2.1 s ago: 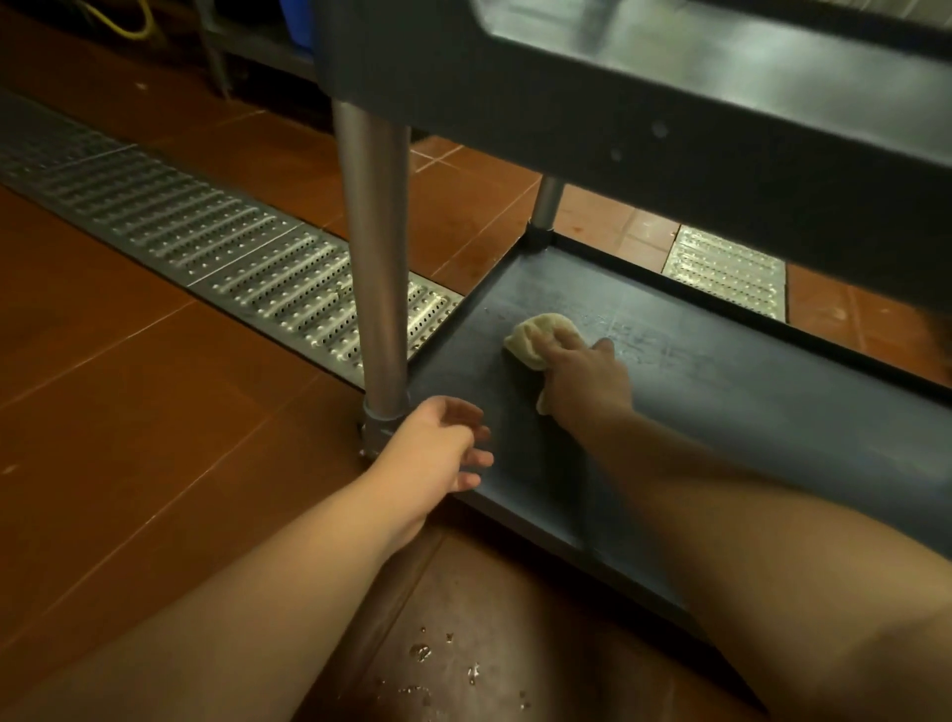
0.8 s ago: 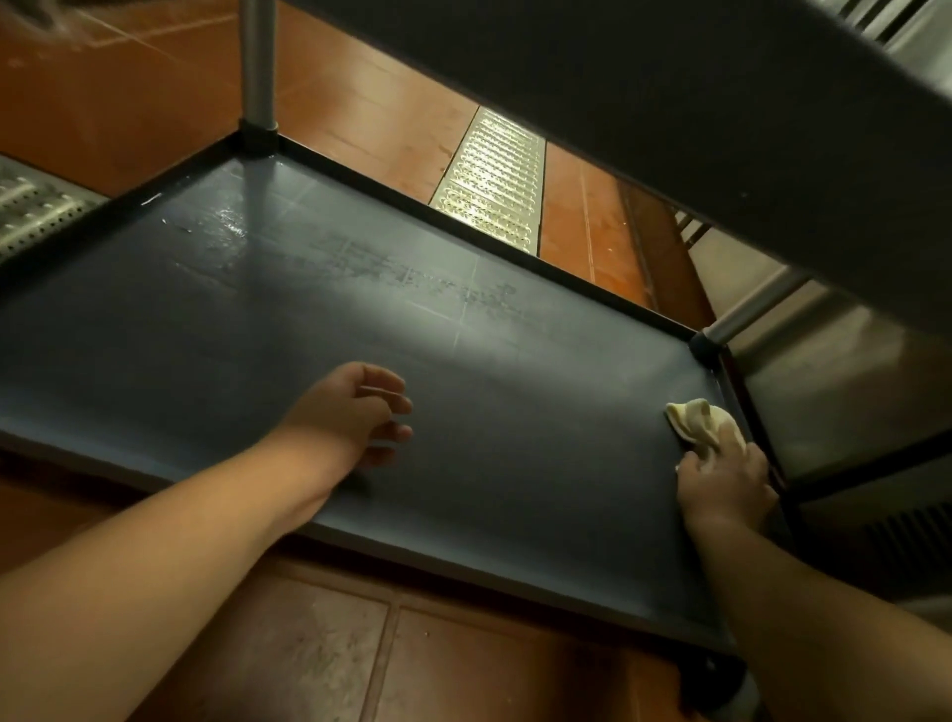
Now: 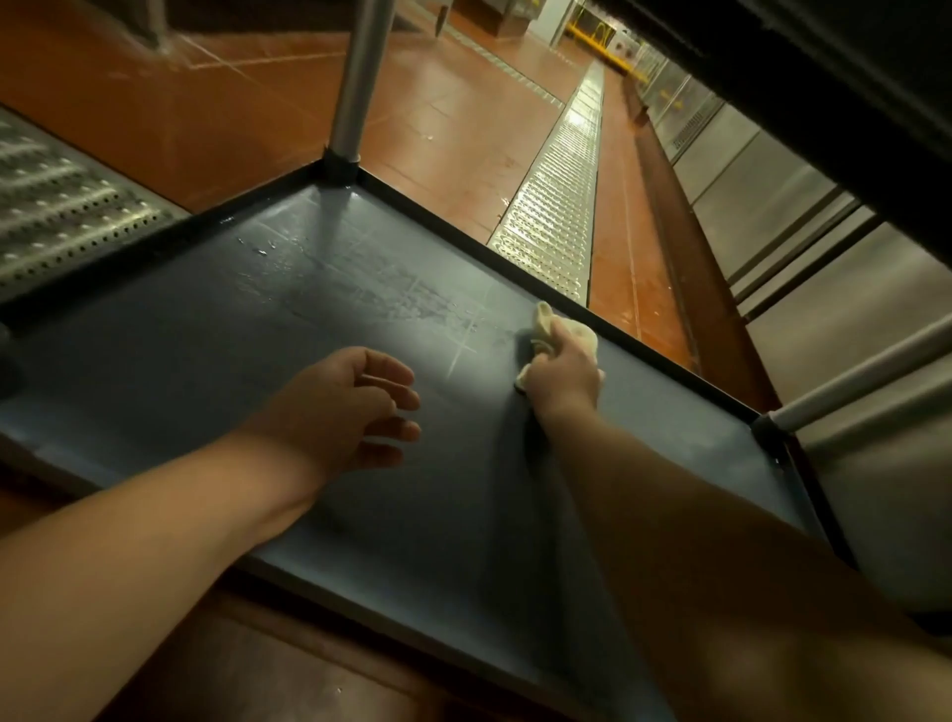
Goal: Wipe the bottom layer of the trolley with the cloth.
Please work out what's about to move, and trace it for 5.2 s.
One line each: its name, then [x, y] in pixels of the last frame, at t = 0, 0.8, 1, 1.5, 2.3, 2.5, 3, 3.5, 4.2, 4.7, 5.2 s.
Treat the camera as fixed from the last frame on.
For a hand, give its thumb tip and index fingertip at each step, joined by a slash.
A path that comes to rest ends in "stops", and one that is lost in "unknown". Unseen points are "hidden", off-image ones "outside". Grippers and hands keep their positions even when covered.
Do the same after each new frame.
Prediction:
pale cream cloth: [561, 336] [652, 389] [721, 434] [514, 310] [224, 392] [209, 387] [254, 302] [236, 246] [156, 264] [338, 325] [655, 539]
left hand: [384, 406]/[413, 381] [444, 415]/[469, 394] [447, 401]/[472, 381] [257, 380]/[285, 354] [53, 517]/[102, 464] [70, 476]/[109, 440] [103, 392]/[104, 356] [90, 416]/[92, 364] [94, 394]/[85, 364] [129, 358]/[138, 347] [233, 375]/[264, 362]
right hand: [549, 357]/[553, 313] [639, 427]/[658, 393] [687, 474]/[727, 437] [500, 347]/[508, 291] [283, 472]/[205, 395] [278, 478]/[187, 397] [316, 347]/[251, 293] [284, 299]/[235, 236] [204, 306]/[144, 263] [375, 382]/[350, 313] [661, 642]/[679, 527]

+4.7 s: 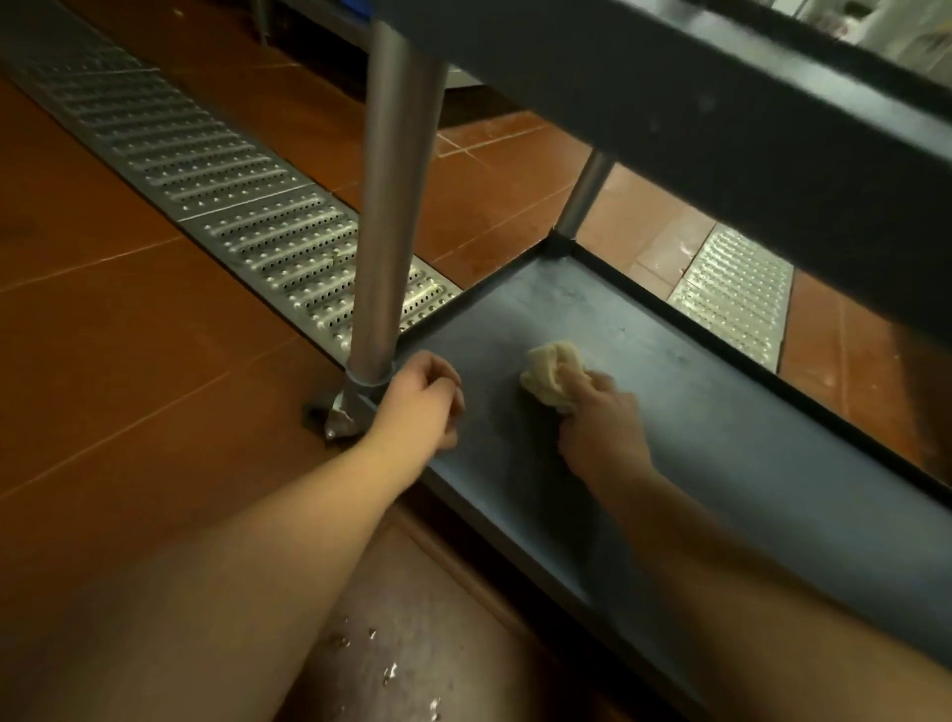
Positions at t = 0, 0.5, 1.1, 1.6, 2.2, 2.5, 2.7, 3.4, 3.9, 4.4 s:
pale cream cloth: [552, 374] [847, 628] [621, 469] [497, 401] [652, 550] [693, 588] [871, 719] outside outside outside
left hand: [444, 389]/[455, 385] [528, 417]/[542, 409] [404, 444]/[432, 438] [390, 455]/[404, 442] [526, 528]/[550, 515] [653, 591]/[684, 575] [748, 671]/[788, 651] outside outside outside
right hand: [575, 422]/[562, 365] outside/[880, 625] [575, 508]/[631, 466] [485, 459]/[497, 395] [661, 630]/[673, 542] [711, 671]/[719, 583] outside/[912, 721] outside outside outside

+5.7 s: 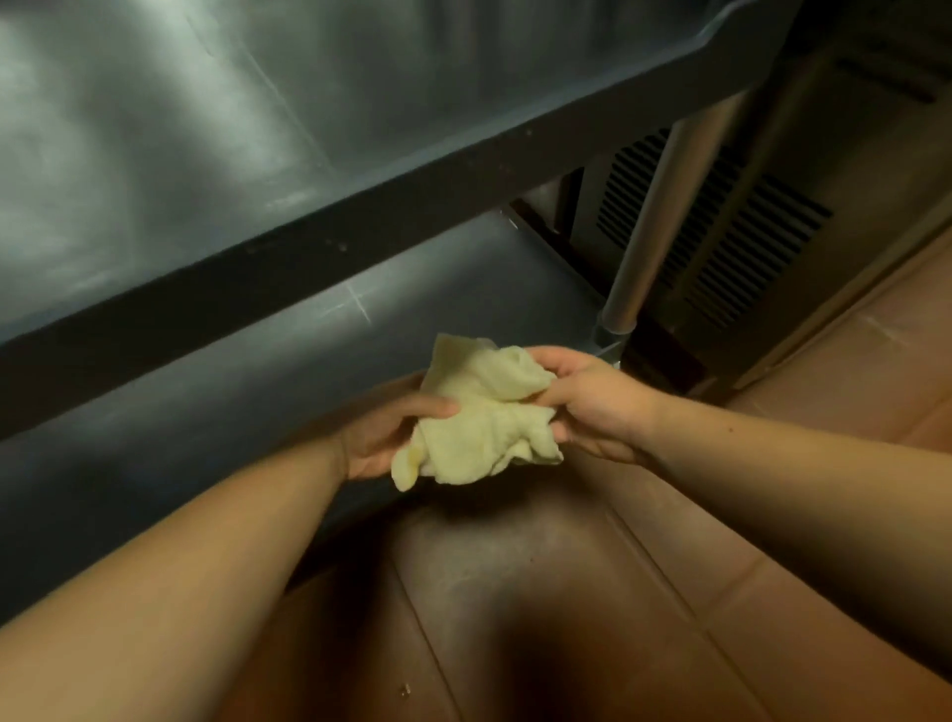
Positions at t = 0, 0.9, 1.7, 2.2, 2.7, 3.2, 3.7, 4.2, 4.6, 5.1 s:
pale cream cloth: [479, 417] [496, 295] [489, 219] [559, 302] [337, 377] [248, 470] outside outside outside [209, 570]
left hand: [466, 417]/[484, 384] [492, 304]/[489, 287] [494, 245]/[486, 219] [528, 320]/[560, 297] [320, 413]/[337, 372] [231, 524]/[234, 459] [22, 657]/outside outside outside [77, 702]/[82, 653]
right hand: [526, 417]/[492, 376] [522, 369]/[533, 322] [493, 358]/[518, 333] [518, 379]/[511, 367] [533, 372]/[525, 359] [528, 366]/[530, 355] [272, 490]/[266, 466] outside outside [231, 556]/[186, 552]

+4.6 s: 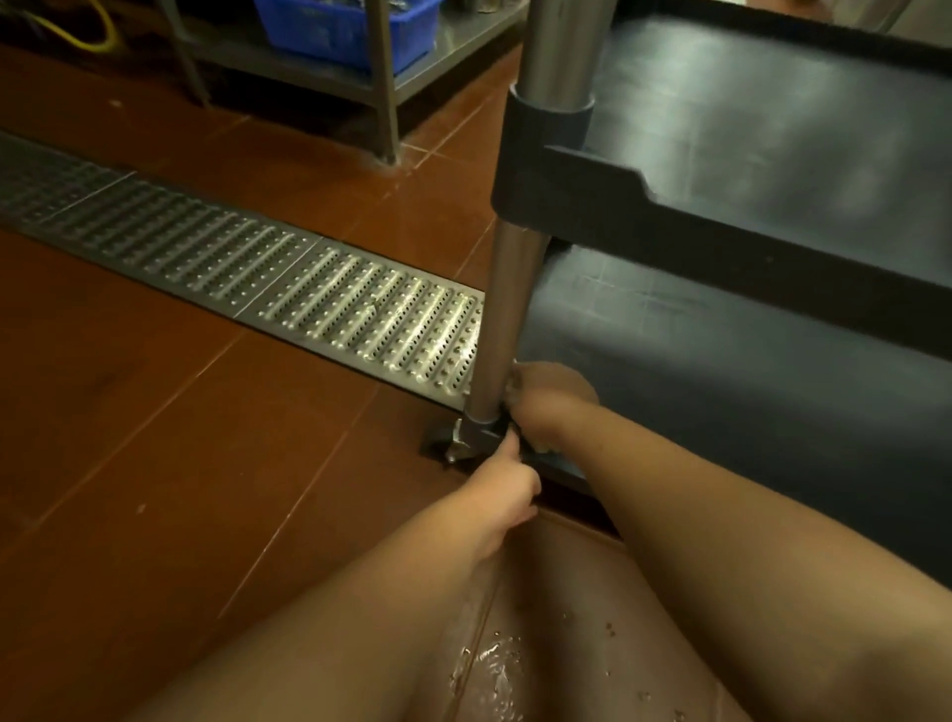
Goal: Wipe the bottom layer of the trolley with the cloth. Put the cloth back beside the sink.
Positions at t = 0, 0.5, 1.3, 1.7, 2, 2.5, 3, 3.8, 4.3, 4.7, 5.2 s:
pale cream cloth: [513, 383] [713, 498] [891, 535] [610, 428] [874, 461] hidden hidden hidden hidden hidden hidden
left hand: [537, 489]/[518, 420] [655, 501]/[636, 469] [692, 517]/[675, 492] [534, 544]/[524, 517] [691, 707]/[618, 545] unknown
right hand: [520, 397]/[512, 391] [744, 507]/[703, 471] [914, 580]/[897, 530] [648, 474]/[627, 416] outside/[854, 404] unknown

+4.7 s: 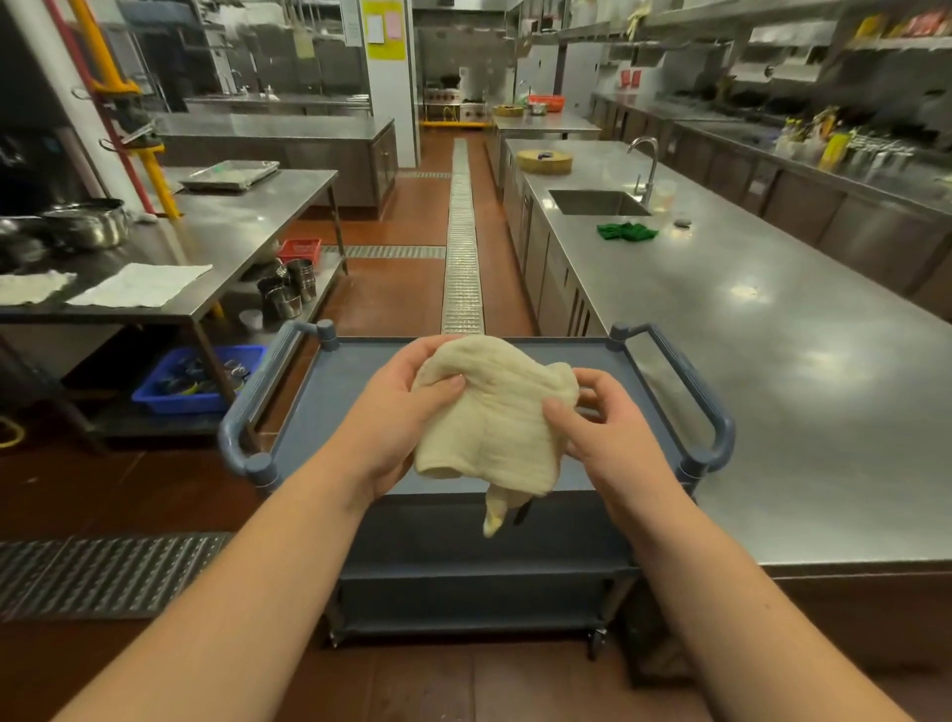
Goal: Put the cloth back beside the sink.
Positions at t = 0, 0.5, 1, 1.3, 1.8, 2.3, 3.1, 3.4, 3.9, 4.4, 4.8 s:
pale cream cloth: [492, 417] [485, 425] [555, 455] [520, 465] [253, 543] outside outside outside outside outside [42, 264]
left hand: [464, 379]/[470, 345] [474, 374]/[489, 391] [473, 434]/[478, 432] [421, 441]/[422, 453] [94, 566]/[104, 598] outside outside outside outside outside outside
right hand: [547, 400]/[555, 375] [473, 464]/[482, 400] [660, 357]/[635, 372] [604, 383]/[587, 395] [332, 455]/[329, 476] outside outside outside outside [43, 266]/[41, 269] [104, 253]/[97, 252]

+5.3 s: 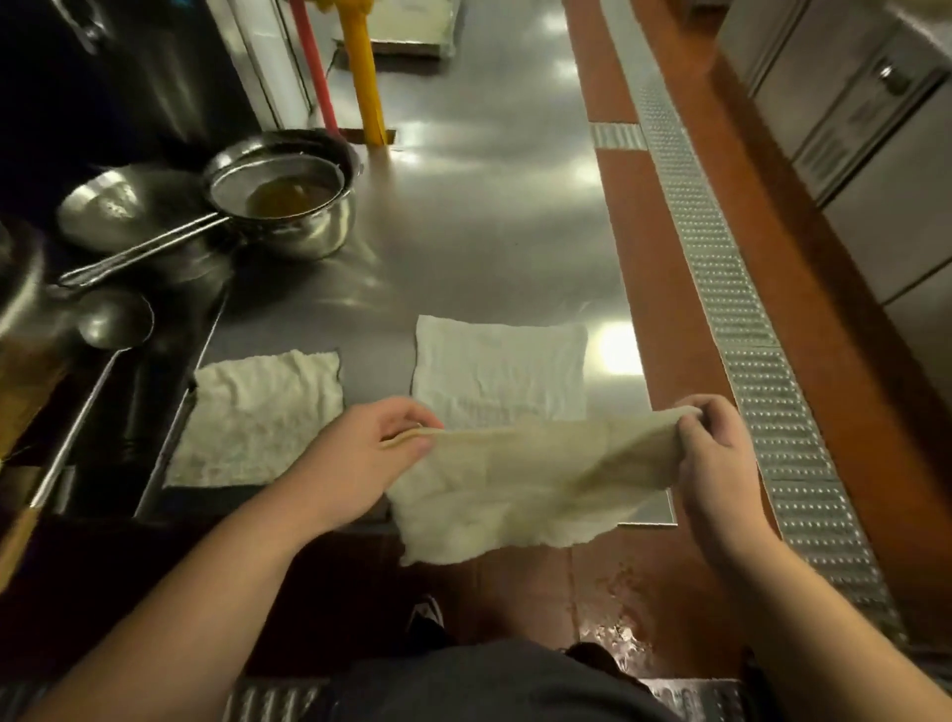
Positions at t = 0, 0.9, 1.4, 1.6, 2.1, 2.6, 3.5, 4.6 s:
pale cream cloth: [528, 484] outside outside outside outside outside outside outside
left hand: [436, 435]/[445, 431] [922, 306]/[938, 304] outside outside outside outside outside outside
right hand: [686, 417]/[668, 412] outside outside outside outside outside outside outside

